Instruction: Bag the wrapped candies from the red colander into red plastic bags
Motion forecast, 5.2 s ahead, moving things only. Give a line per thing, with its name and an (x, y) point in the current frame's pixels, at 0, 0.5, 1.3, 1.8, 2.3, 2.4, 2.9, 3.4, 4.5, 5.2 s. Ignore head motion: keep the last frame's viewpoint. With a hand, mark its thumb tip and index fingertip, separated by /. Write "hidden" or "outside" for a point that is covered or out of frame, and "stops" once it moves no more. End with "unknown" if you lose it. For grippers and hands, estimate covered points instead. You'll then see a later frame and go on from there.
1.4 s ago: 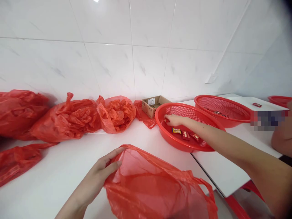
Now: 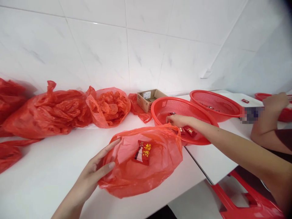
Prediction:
red plastic bag: (141, 161) (143, 163) (144, 163) (143, 161) (145, 161) (146, 162) (146, 165) (147, 166) (148, 163) (144, 163)
red plastic colander: (184, 120) (184, 120) (184, 120) (184, 120) (184, 120) (184, 120) (184, 120) (184, 120) (184, 120) (189, 125)
yellow candy with blue edges: hidden (149, 143) (132, 168) stops
small dark red candy: (172, 114) (172, 114) hidden hidden (166, 105) (150, 128) (146, 172) stops
red candy with gold label: (182, 130) (182, 130) (182, 130) (182, 130) (182, 130) (182, 130) (182, 130) (178, 125) (129, 163) (129, 163)
red candy with gold label: (190, 131) (190, 131) (190, 131) (190, 131) (190, 131) (190, 131) (190, 131) (190, 131) (184, 122) (139, 167)
left hand: (116, 158)/(119, 139) (114, 158)/(117, 137) (115, 161)/(118, 138) (114, 155)/(118, 137) (112, 156)/(115, 136) (113, 157)/(116, 137) (116, 171)/(123, 144) (116, 174)/(124, 145) (117, 171)/(122, 142) (115, 165)/(116, 137)
right hand: (168, 123)/(166, 121) (149, 137)/(141, 133) (153, 119)/(148, 117) unknown

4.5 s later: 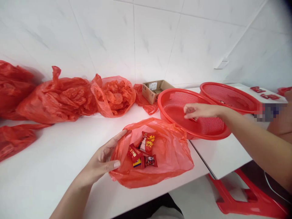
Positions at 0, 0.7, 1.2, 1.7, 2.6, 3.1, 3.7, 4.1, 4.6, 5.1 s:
red plastic bag: (151, 153) (146, 153) (145, 156) (114, 158) (84, 200) (101, 181) (113, 166) (113, 151) (118, 148) (119, 140)
red plastic colander: (195, 114) (196, 119) (200, 118) stops
red candy with gold label: (192, 115) (142, 156) (142, 156) hidden hidden hidden hidden hidden hidden hidden
left hand: (120, 159)/(126, 132) (119, 152)/(119, 126) (113, 173)/(113, 176) unknown
right hand: (185, 118)/(188, 116) (189, 151)/(179, 139) (177, 152)/(175, 136) (181, 97)/(170, 93) unknown

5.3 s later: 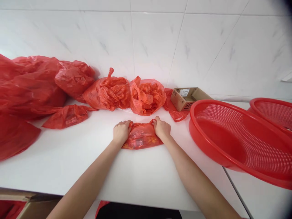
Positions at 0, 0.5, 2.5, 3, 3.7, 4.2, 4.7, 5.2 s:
red plastic bag: (142, 136) (139, 133) hidden (74, 110) (73, 103) stops
small knotted red bag of candies: (67, 116) (67, 116) (67, 116) (67, 116) (58, 136) (77, 115) (74, 114) (74, 114)
left hand: (130, 125)/(130, 124) (118, 130)/(120, 130) unknown
right hand: (155, 120)/(155, 121) (161, 120)/(161, 121) (160, 120)/(160, 121) (160, 120)/(160, 121) (160, 121)/(160, 121) (160, 121)/(160, 121) (160, 121)/(160, 122) (156, 125)/(153, 125)

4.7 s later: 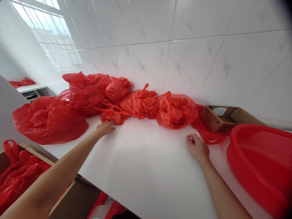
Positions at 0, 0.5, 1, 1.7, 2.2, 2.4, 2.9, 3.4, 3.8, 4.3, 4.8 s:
red plastic bag: hidden hidden hidden hidden hidden hidden hidden (178, 112) (191, 95) outside (186, 180)
red plastic colander: (266, 164) (266, 164) (266, 164) (266, 164) (266, 164) outside outside stops
red plastic colander: hidden hidden outside hidden (213, 185) (274, 195) outside outside stops
left hand: (115, 129)/(114, 124) (137, 148)/(138, 143) (145, 158)/(147, 151) (161, 168)/(160, 158) (141, 171)/(142, 159) (144, 170)/(146, 159) (163, 158)/(164, 154) (166, 148)/(170, 144) (177, 127)/(179, 117) unknown
right hand: (189, 138)/(188, 139) (185, 142)/(181, 141) outside unknown

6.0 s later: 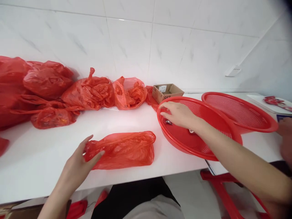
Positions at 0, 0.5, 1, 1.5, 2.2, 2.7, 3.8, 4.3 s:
red plastic bag: (122, 150) (134, 154) (135, 151) (137, 152) (138, 152) (133, 152) (136, 151) (135, 151)
small black and red candy: (168, 122) (170, 119) (172, 107) (139, 148) stops
red candy with flower pattern: hidden hidden hidden hidden (173, 107) (141, 140) (126, 156) (126, 156)
dark red candy with white label: (192, 131) (192, 131) (192, 131) (192, 131) (192, 131) (192, 131) (191, 128) (184, 116)
left hand: (102, 150)/(93, 137) (112, 145)/(106, 139) (111, 156)/(112, 143) (118, 153)/(114, 139) (118, 153)/(111, 138) (118, 153)/(110, 139) (115, 157)/(100, 140) (113, 158)/(92, 139)
right hand: (162, 116)/(159, 112) (170, 119)/(168, 117) (168, 114)/(165, 111) (167, 109)/(163, 107) (170, 115)/(168, 104) (137, 145)/(140, 141) (189, 131)/(186, 122) (182, 112)/(182, 114)

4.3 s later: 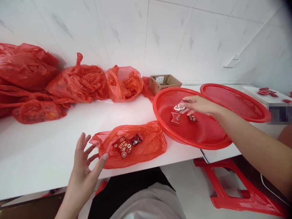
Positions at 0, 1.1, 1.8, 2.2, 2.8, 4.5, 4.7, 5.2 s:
red plastic bag: (131, 145) (134, 148) (135, 148) (135, 148) (132, 153) (106, 119) (109, 115) (96, 178)
dark red candy with white label: (181, 108) (137, 158) (137, 158) (137, 158) hidden hidden hidden hidden
red candy with silver ends: (176, 118) (172, 104) (134, 141) (134, 141) (134, 141) hidden hidden hidden
dark red candy with white label: (193, 117) (193, 117) (193, 117) (188, 112) (134, 158) hidden hidden hidden
left hand: (107, 152)/(84, 133) (107, 151)/(102, 142) (104, 142)/(105, 139) (100, 145)/(99, 137) (109, 165)/(101, 140) unknown
right hand: (179, 104)/(180, 106) (170, 104)/(168, 100) (181, 114)/(180, 108) (186, 113)/(184, 114) (148, 143)/(140, 142) (164, 46)/(159, 47) (138, 46)/(125, 28) (90, 93)/(68, 79)

